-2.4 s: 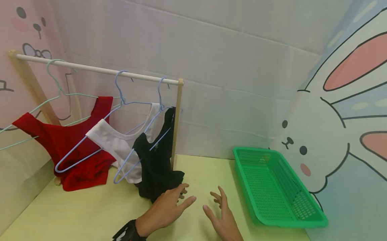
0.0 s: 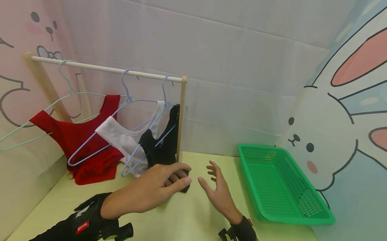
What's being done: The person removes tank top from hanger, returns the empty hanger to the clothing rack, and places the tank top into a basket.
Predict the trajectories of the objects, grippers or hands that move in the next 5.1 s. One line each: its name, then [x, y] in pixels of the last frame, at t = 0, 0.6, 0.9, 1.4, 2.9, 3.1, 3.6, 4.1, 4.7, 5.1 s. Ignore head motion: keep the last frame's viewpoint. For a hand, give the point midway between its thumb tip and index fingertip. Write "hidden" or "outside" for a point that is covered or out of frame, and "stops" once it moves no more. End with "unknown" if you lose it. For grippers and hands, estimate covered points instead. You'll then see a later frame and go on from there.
left hand: [191, 176] [177, 166] [161, 150] [153, 135] [154, 115] [157, 115] [160, 116] [163, 115] [166, 113] [166, 113]
right hand: [204, 168] [199, 166] [199, 164] [201, 163] [188, 151] [185, 148] [182, 141] [176, 136] stops

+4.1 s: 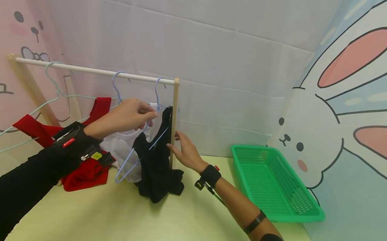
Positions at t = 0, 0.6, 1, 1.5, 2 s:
light blue wire hanger: [149, 134] [153, 134] [155, 133] [158, 132] [159, 133]

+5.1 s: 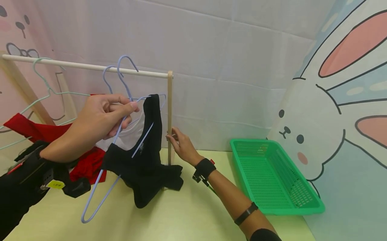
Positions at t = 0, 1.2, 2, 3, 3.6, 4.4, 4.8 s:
black tank top: [143, 166] [143, 166] [143, 166] [143, 166] [143, 166] [138, 197] [139, 198]
light blue wire hanger: [124, 138] [118, 163] [122, 178] [124, 189] stops
left hand: [136, 108] [123, 139] [126, 159] [128, 170] stops
right hand: [167, 135] [167, 134] [166, 135] [172, 125] [151, 147] [142, 152] [145, 154]

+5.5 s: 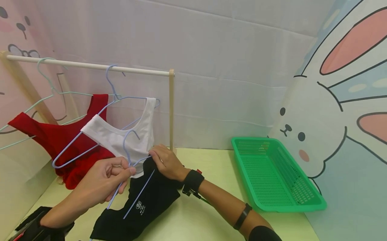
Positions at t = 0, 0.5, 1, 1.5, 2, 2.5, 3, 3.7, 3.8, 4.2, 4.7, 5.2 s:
left hand: [132, 174] [130, 173] [127, 175] [125, 176] [122, 178] [119, 180] [120, 179] [119, 181] stops
right hand: [150, 154] [153, 152] [153, 154] [153, 155] [154, 157] [153, 158] [155, 158] [155, 159] [156, 159] [157, 160] stops

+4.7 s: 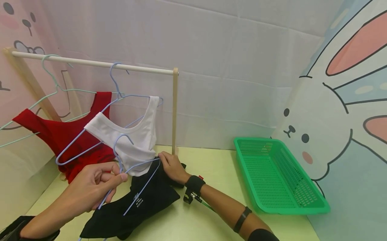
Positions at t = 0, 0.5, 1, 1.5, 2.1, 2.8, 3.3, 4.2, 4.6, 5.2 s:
light blue wire hanger: [120, 189] [120, 188] [121, 187] [121, 186] [128, 181] [130, 180] [132, 178] stops
left hand: [121, 182] [120, 180] [121, 177] [122, 173] [129, 167] [131, 166] [134, 163] [135, 160] [137, 159] [138, 157]
right hand: [159, 159] [160, 159] [164, 162] [162, 168] [160, 174] [160, 181] [144, 202] [135, 210] [133, 213] [130, 216]

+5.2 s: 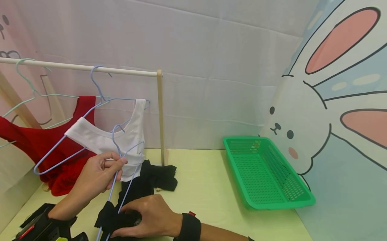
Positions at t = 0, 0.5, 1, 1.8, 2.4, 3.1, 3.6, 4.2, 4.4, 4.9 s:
black tank top: [134, 196] [134, 196] [135, 196] [135, 197] [135, 198] [135, 198] [135, 199] [136, 200] [136, 200] [138, 204]
right hand: [118, 223] [118, 220] [117, 226] [118, 230] [116, 235] [118, 237] [121, 239] [131, 229] [135, 221] [143, 206]

